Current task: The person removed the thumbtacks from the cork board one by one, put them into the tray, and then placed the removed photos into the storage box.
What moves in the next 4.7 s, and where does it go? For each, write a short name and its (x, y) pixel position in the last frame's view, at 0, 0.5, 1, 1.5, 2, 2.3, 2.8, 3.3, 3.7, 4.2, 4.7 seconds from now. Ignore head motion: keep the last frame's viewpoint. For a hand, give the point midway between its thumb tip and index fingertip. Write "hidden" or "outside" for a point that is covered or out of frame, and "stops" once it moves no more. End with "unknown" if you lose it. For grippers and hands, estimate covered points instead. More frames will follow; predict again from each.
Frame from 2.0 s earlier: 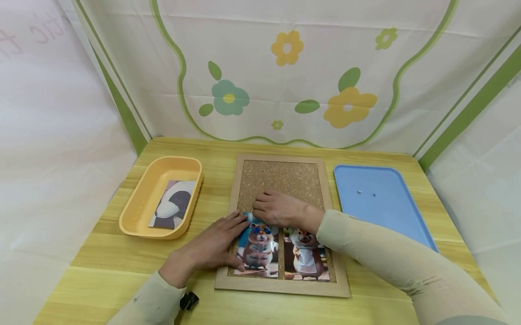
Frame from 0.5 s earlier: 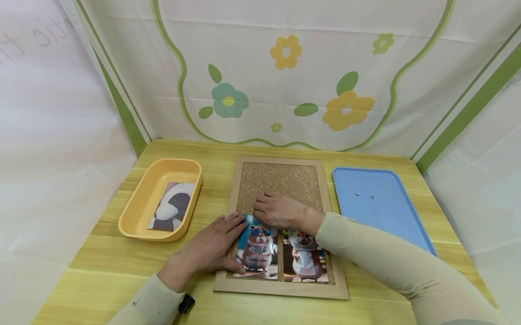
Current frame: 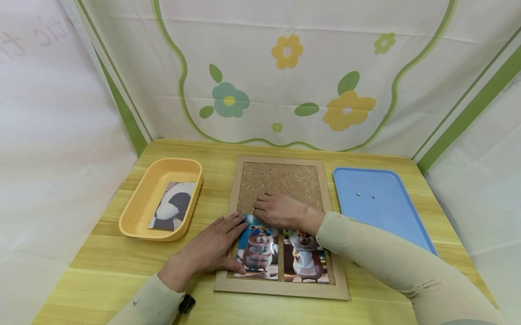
right hand: (256, 217) (258, 217) (258, 218) (257, 217) (256, 217) (257, 218) (257, 217) (260, 216) (268, 214) (282, 209) (301, 205)

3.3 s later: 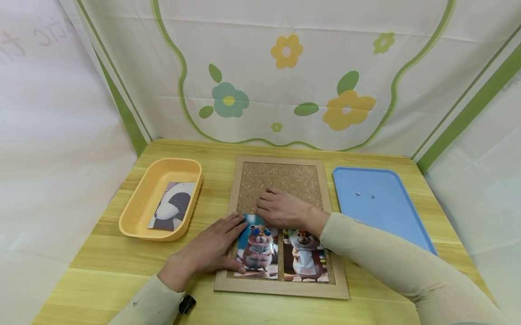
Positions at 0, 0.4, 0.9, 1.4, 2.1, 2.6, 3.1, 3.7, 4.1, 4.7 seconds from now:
right hand: (260, 215) (268, 213) (282, 209) (301, 204) (337, 204) (360, 205) (374, 204) (375, 204) (371, 202) (354, 199)

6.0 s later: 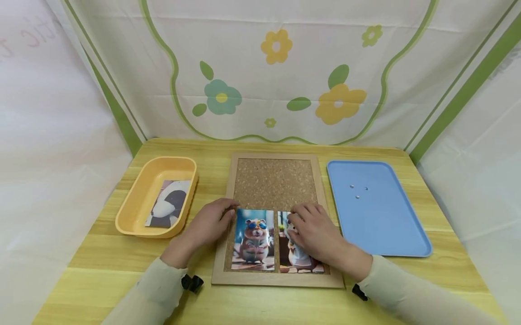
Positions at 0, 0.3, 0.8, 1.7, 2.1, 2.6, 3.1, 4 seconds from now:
photo of hamster in sunglasses: (254, 239) (254, 239) (254, 239) (254, 239) (253, 238) (254, 238) (254, 238) (250, 229)
left hand: (236, 208) (233, 197) (233, 192) (235, 192) (238, 196) (241, 220) (242, 223) (237, 214)
right hand: (288, 227) (276, 238) (269, 247) (269, 248) (269, 248) (269, 247) (269, 247) (283, 237)

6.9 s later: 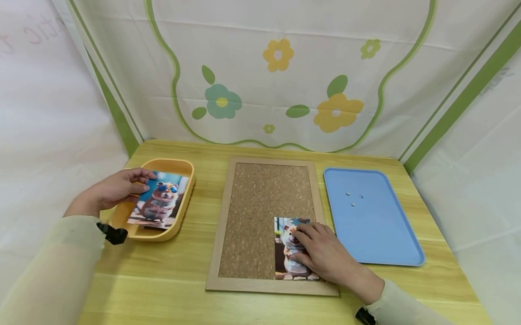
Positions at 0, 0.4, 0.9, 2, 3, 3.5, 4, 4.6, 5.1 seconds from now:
left hand: (149, 183) (151, 184) (151, 185) (147, 187) (224, 206) (255, 220) (277, 237) (280, 248) unknown

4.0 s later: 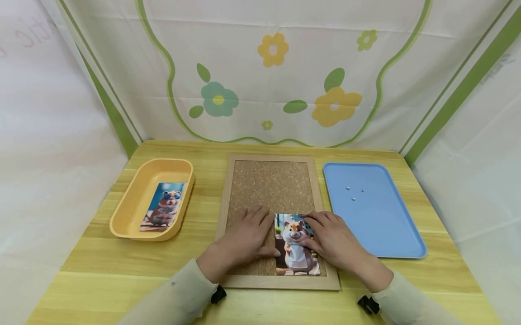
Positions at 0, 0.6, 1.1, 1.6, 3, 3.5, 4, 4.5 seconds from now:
left hand: (277, 234) (280, 244) unknown
right hand: (304, 231) (305, 232) (306, 226) (299, 217) (293, 215) stops

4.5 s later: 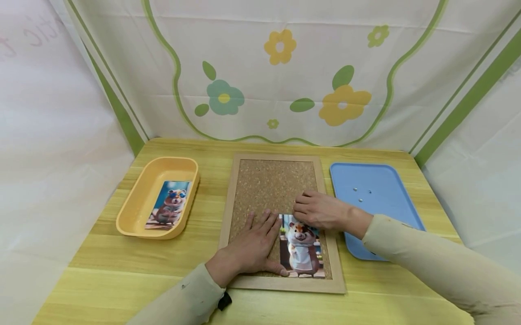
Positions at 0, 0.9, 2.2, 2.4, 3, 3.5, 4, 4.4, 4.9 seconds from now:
right hand: (298, 218) (299, 218) (303, 209) (306, 208) (325, 206) (351, 201) (374, 200) (385, 200) (389, 201)

